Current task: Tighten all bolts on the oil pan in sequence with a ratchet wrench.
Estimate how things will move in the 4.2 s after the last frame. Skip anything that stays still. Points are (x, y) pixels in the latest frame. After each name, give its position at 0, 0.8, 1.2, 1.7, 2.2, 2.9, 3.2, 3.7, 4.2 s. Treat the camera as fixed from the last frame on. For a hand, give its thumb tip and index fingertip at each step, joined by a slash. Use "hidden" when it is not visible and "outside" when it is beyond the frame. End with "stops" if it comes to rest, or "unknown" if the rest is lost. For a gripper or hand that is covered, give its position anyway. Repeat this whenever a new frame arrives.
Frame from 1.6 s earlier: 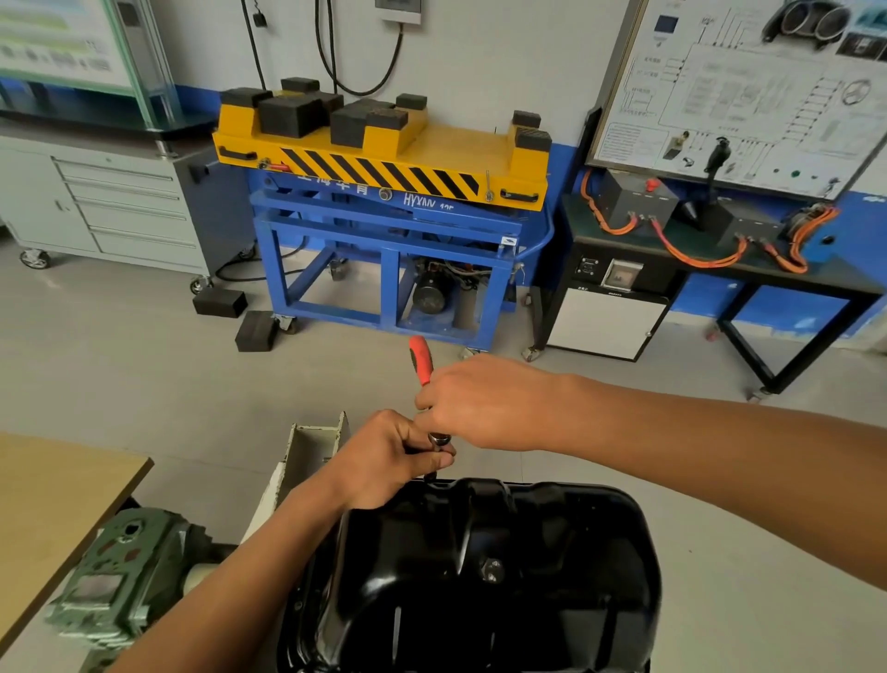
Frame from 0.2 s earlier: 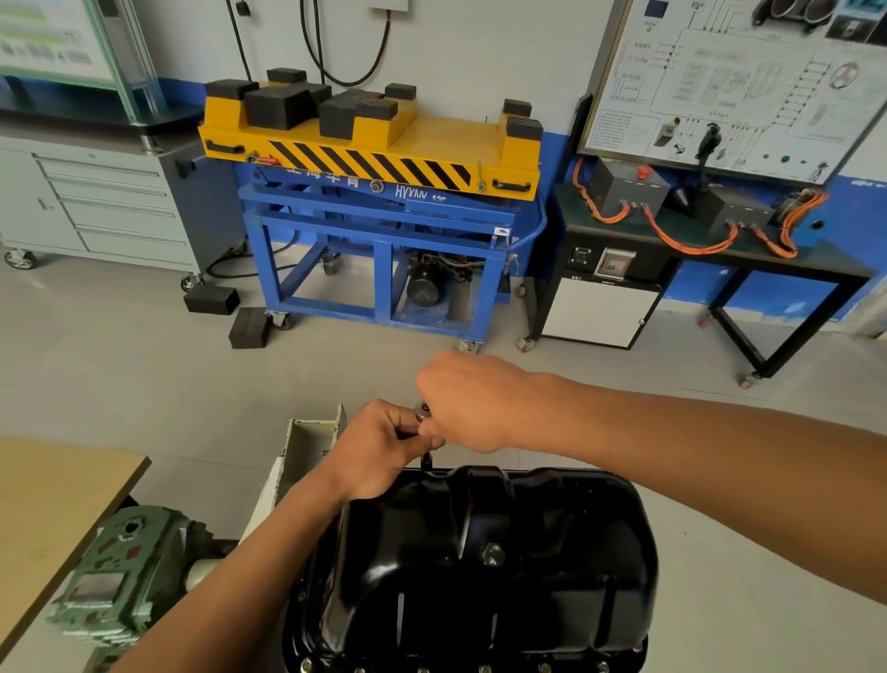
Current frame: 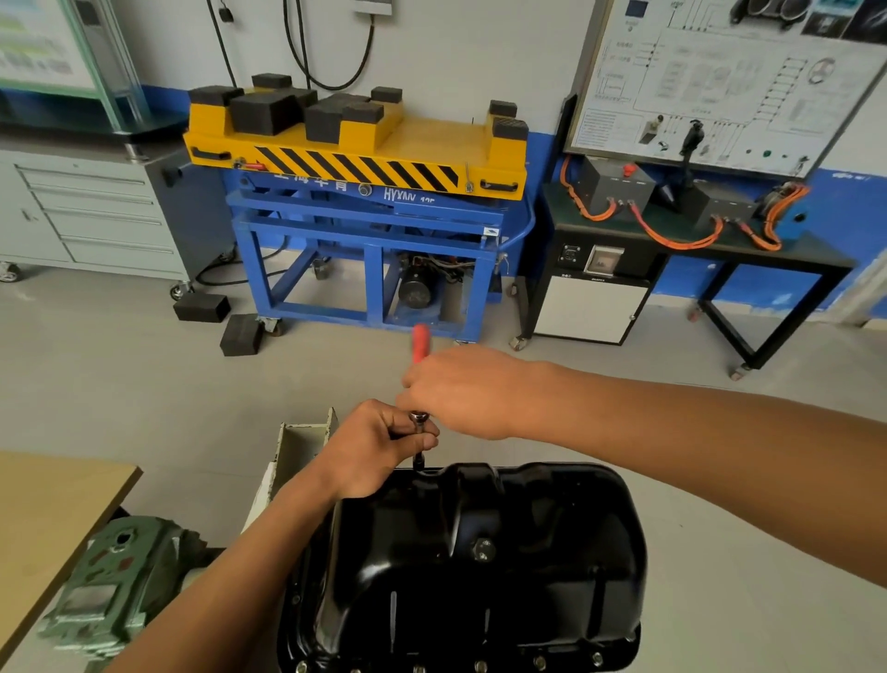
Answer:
red-handled ratchet wrench: (420, 382) (427, 415) (418, 384) (415, 412) (426, 415) (412, 387) (412, 382) (454, 425) (412, 387)
right hand: (441, 403)/(436, 413) (456, 403)/(458, 408) (454, 414)/(443, 425) (438, 415)/(446, 413) (435, 417)/(448, 417) (439, 405)/(430, 419) (453, 407)/(439, 425) (427, 431)/(455, 419) (447, 408)/(435, 417)

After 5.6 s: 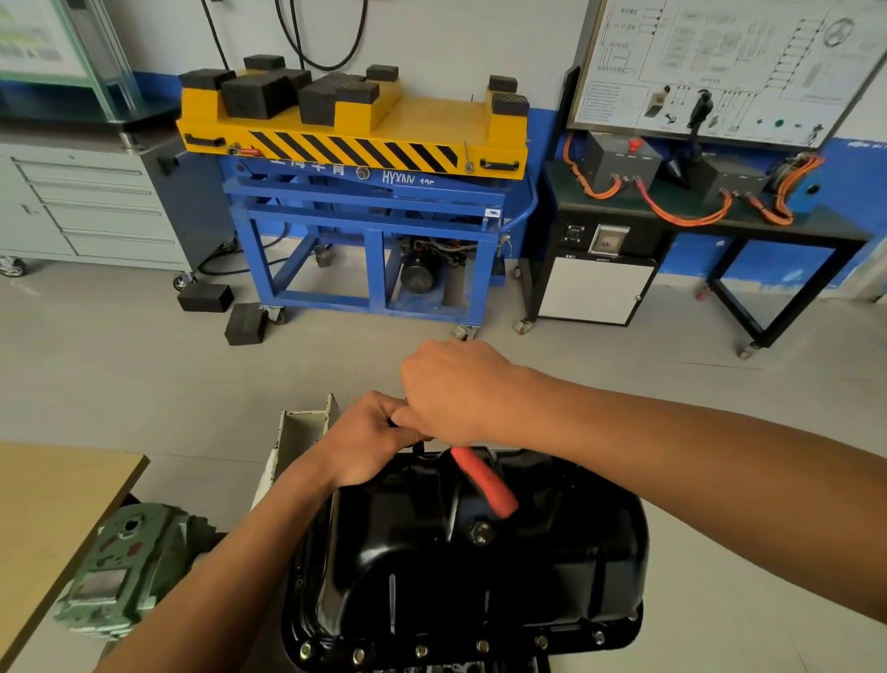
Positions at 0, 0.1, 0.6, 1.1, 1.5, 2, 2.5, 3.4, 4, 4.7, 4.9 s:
red-handled ratchet wrench: (457, 452) (419, 423) (419, 424) (429, 383) (416, 381) (414, 425) (410, 376) (408, 396) (417, 378) (421, 432) (440, 418)
left hand: (427, 436)/(416, 449) (430, 431)/(428, 443) (429, 423)/(435, 431) (426, 429)/(437, 434) (426, 423)/(435, 426) (423, 429)/(422, 439) (422, 424)/(429, 427) (423, 427)/(429, 434) (428, 427)/(440, 432) (419, 409)/(410, 427) (417, 412)/(408, 426)
right hand: (396, 404)/(431, 403) (418, 406)/(430, 400) (425, 401)/(432, 400) (431, 389)/(429, 398) (440, 395)/(441, 396) (411, 400)/(422, 398) (446, 384)/(436, 392) (444, 395)/(437, 392) (448, 359)/(417, 361) (410, 480)/(448, 459) (467, 450)/(482, 445)

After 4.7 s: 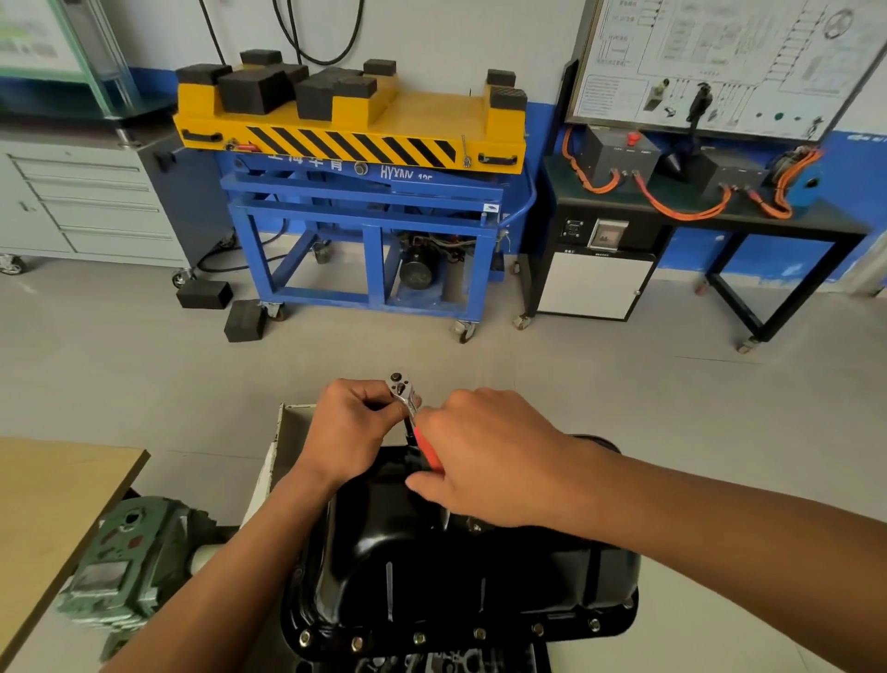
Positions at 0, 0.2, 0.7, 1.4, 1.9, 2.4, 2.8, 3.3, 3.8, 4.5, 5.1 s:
red-handled ratchet wrench: (417, 423) (436, 409) (431, 361) (430, 435) (433, 359) (429, 444) (469, 401) (439, 364) (415, 459) (428, 368) (403, 453)
left hand: (415, 401)/(407, 419) (413, 404)/(405, 418) (426, 415)/(430, 413) (411, 413)/(404, 425) (429, 416)/(434, 412) (416, 410)/(425, 426) (427, 412)/(420, 422) (429, 410)/(420, 422) (393, 427)/(411, 437) (429, 410)/(415, 417) (394, 424)/(408, 437)
right hand: (405, 470)/(443, 448) (462, 440)/(477, 435) (475, 338)/(462, 348) (420, 478)/(482, 461) (463, 331)/(458, 340) (406, 464)/(466, 440) (479, 426)/(515, 398) (461, 330)/(471, 340) (385, 452)/(439, 443) (463, 333)/(456, 347) (378, 439)/(424, 426)

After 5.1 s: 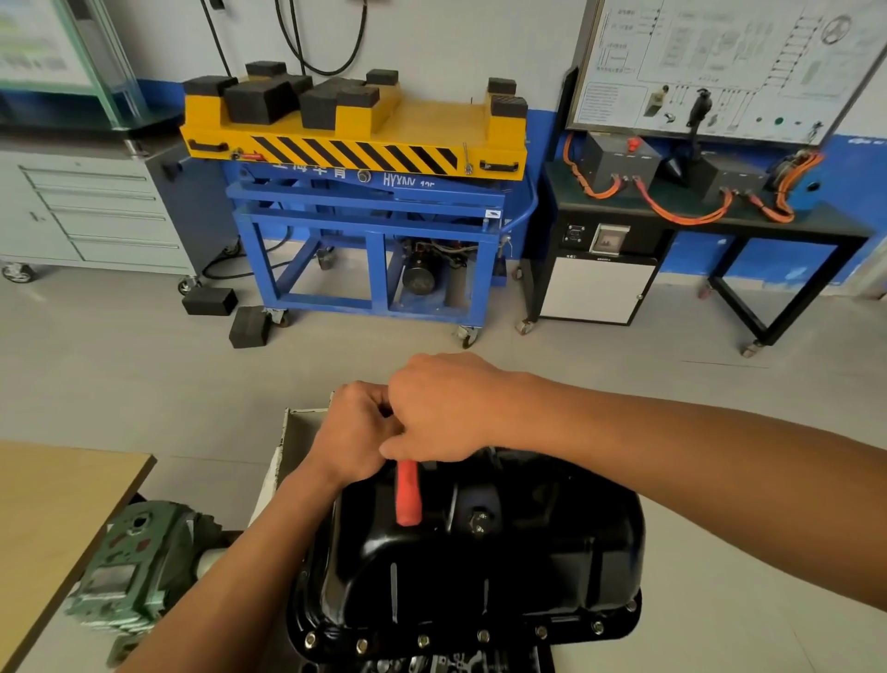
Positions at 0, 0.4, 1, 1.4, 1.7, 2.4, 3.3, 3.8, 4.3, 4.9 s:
red-handled ratchet wrench: (406, 455) (452, 386) (456, 397) (439, 439) (423, 378) (458, 420) (417, 392) (415, 399) (401, 365) (434, 377)
left hand: (397, 428)/(411, 440) (431, 413)/(403, 431) (429, 407)/(419, 425) (417, 417)/(418, 434) (431, 413)/(418, 425) (427, 411)/(395, 433) (431, 411)/(426, 425) (430, 414)/(424, 423) (433, 415)/(435, 422) (444, 415)/(431, 434)
right hand: (382, 442)/(426, 429) (473, 356)/(466, 360) (442, 392)/(474, 382) (414, 437)/(449, 411) (455, 347)/(448, 363) (390, 396)/(437, 392) (413, 412)/(442, 379) (438, 386)/(440, 390) (423, 410)/(405, 378) (412, 412)/(428, 381)

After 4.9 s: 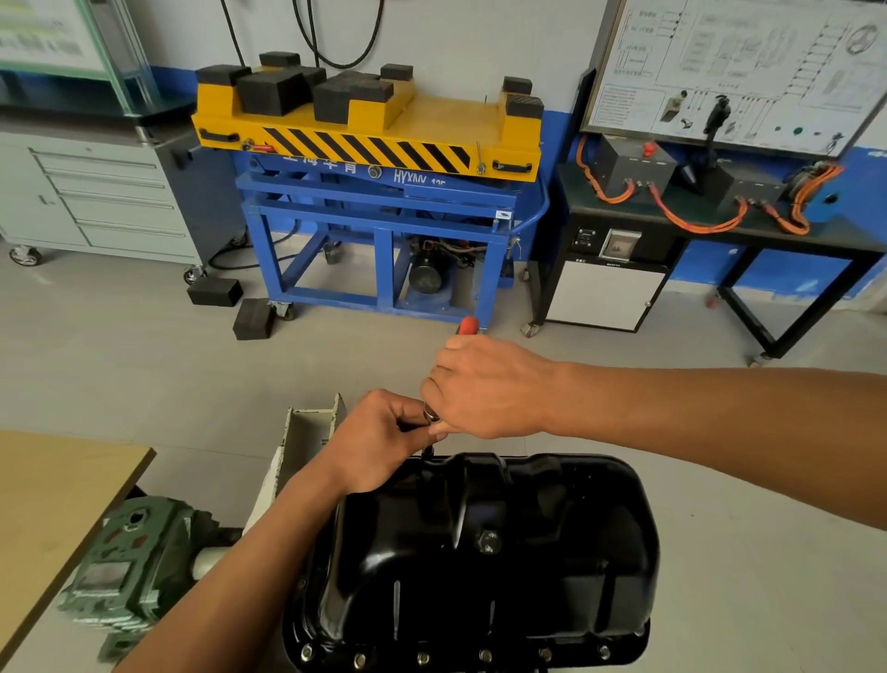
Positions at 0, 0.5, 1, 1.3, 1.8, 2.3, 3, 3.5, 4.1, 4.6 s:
red-handled ratchet wrench: (445, 386) (473, 380) (491, 392) (492, 395) (497, 411) (526, 419) (539, 439) (493, 398) (488, 401) (542, 426)
left hand: (455, 425)/(439, 444) (483, 405)/(457, 418) (507, 407)/(495, 425) (507, 413)/(502, 427) (496, 436)/(477, 449) (506, 437)/(480, 451) (495, 431)/(472, 439) (498, 426)/(485, 437) (490, 426)/(477, 435) (496, 428)/(498, 449)
right hand: (421, 422)/(438, 389) (463, 396)/(470, 368) (478, 409)/(495, 385) (482, 408)/(499, 384) (485, 419)/(527, 407) (492, 426)/(518, 413) (479, 410)/(520, 412) (506, 374)/(519, 387) (512, 387)/(527, 397) (507, 408)/(525, 408)

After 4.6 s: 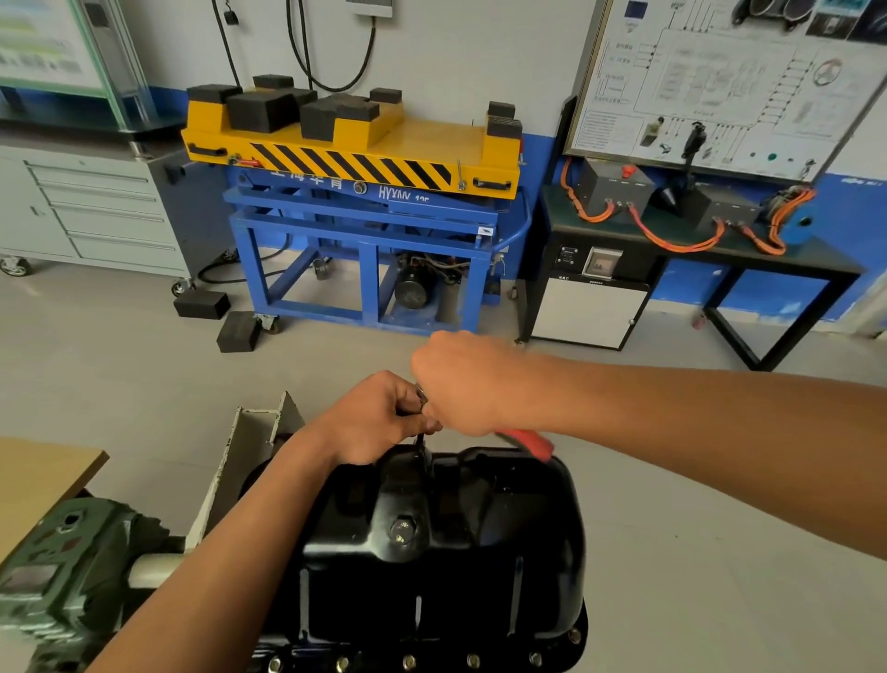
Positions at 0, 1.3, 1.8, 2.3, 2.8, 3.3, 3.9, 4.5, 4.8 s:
red-handled ratchet wrench: (474, 419) (474, 424) (432, 382) (448, 433) (423, 394) (485, 423) (434, 428) (421, 389) (426, 384)
left hand: (432, 423)/(429, 442) (432, 425)/(428, 433) (434, 423)/(434, 428) (435, 425)/(402, 438) (430, 424)/(421, 432) (441, 432)/(433, 443) (430, 422)/(409, 437) (433, 419)/(422, 442) (437, 416)/(433, 435)
right hand: (440, 401)/(451, 398) (420, 398)/(453, 398) (431, 397)/(451, 378) (394, 394)/(433, 419) (441, 357)/(445, 378) (422, 417)/(464, 399) (409, 400)/(422, 402) (449, 355)/(436, 374) (440, 378)/(445, 375)

